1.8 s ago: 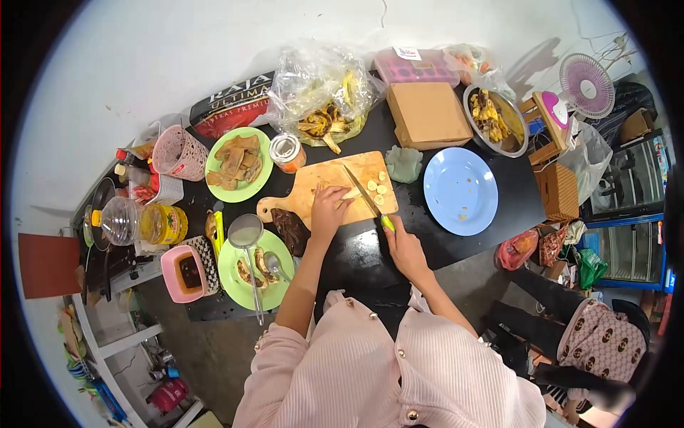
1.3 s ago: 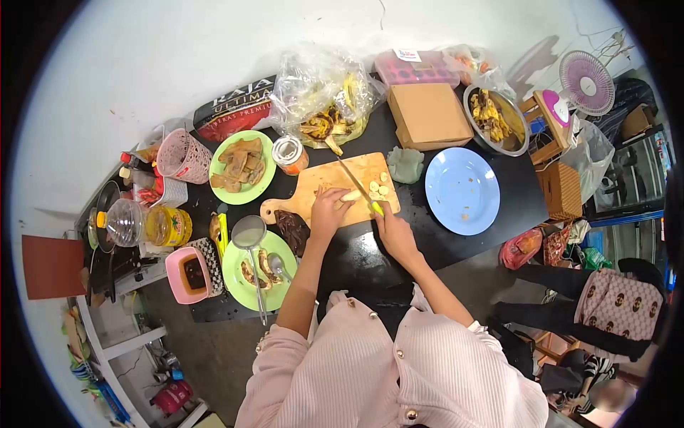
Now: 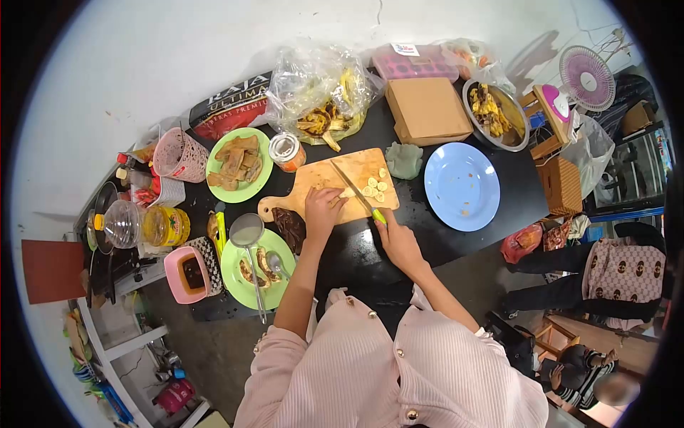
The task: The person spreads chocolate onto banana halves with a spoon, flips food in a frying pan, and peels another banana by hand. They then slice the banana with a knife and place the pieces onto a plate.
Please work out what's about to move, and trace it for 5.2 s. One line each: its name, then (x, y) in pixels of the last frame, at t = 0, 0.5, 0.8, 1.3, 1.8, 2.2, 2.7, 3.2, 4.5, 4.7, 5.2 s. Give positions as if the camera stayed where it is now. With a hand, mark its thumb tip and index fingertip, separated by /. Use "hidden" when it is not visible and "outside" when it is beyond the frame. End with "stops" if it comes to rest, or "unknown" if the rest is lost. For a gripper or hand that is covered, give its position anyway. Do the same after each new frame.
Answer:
knife with yellow-green handle: (361, 198) (360, 195) (352, 186) (361, 194) (356, 190) (359, 196) (351, 189) (353, 194) (351, 195) (350, 196) (366, 215)
peeled banana cut into slices: (347, 193) (347, 192) (347, 192) (347, 190) (347, 191) (347, 191) (346, 192) (344, 192) (345, 193) (346, 191) (371, 189)
right hand: (378, 223)/(382, 213) (375, 223)/(380, 212) (365, 210)/(370, 198) (376, 221)/(381, 211) (368, 212)/(374, 200) (373, 221)/(379, 211) (364, 212)/(369, 202) (369, 221)/(374, 210) (366, 221)/(372, 212) (363, 224)/(371, 212) (380, 240)/(388, 230)

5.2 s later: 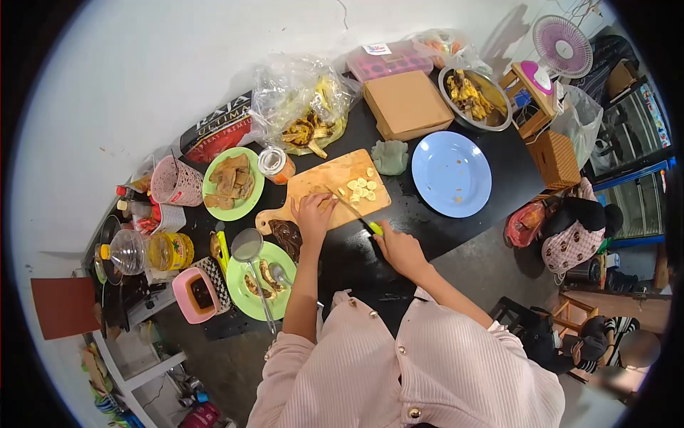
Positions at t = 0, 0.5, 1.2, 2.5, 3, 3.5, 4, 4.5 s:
knife with yellow-green handle: (358, 215) (390, 185) (372, 199) (377, 205) (369, 209) (365, 202) (314, 244) (278, 279)
peeled banana cut into slices: (360, 189) (360, 189) (354, 197) (355, 194) (351, 195) (343, 190) (291, 231) (262, 276)
left hand: (337, 201)/(329, 198) (353, 212)/(332, 184) (364, 207)/(348, 179) (362, 212)/(350, 180) (358, 207)/(342, 181) (351, 202)/(333, 176) (298, 244)/(276, 223) (264, 285)/(244, 263)
right hand: (375, 237)/(382, 226) (404, 205)/(404, 202) (388, 219)/(387, 212) (388, 224)/(386, 212) (382, 222)/(377, 213) (381, 213)/(373, 204) (331, 254)/(325, 240) (301, 297)/(288, 277)

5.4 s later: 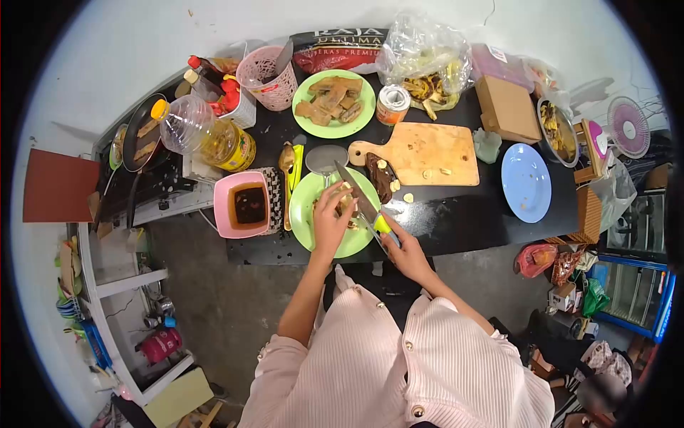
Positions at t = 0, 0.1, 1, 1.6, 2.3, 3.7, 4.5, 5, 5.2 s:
knife with yellow-green handle: (369, 208) (377, 203) (463, 152) stops
left hand: (355, 203)/(350, 191) (344, 201)/(338, 190) (395, 175)/(401, 165) (396, 194)/(402, 182) (390, 192)/(391, 180) (335, 199)/(330, 180) (307, 245)/(288, 235) (329, 245)/(322, 245) (332, 244)/(326, 243)
right hand: (382, 239)/(382, 215) (390, 231)/(392, 208) (453, 172)/(459, 158) (426, 193)/(422, 183) (411, 210)/(405, 195) (347, 187)/(343, 178) (400, 242)/(406, 237) (381, 266)/(382, 258) (387, 272)/(386, 265)

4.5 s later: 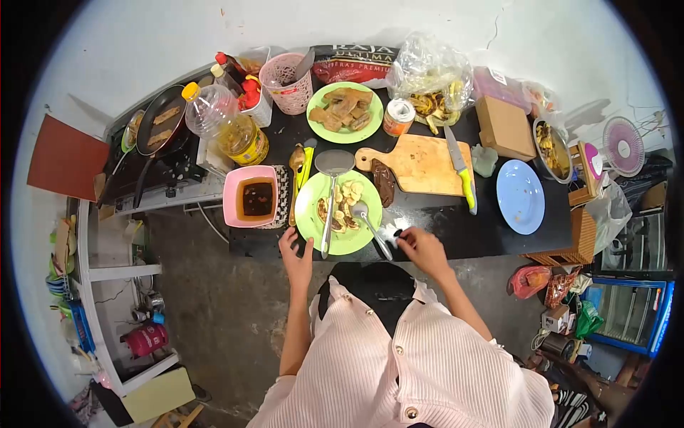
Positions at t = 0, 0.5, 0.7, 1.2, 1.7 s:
metal mesh skimmer: (332, 179) (334, 178) (336, 178) (316, 158) (203, 195)
left hand: (310, 239)/(293, 229) (331, 241)/(324, 242) (334, 241)/(328, 240) (329, 241)/(325, 237) (221, 318)/(210, 308)
right hand: (399, 241)/(404, 237) (380, 262)/(381, 256) (385, 269)/(384, 263) (356, 250)/(351, 237) (240, 277)/(235, 276)

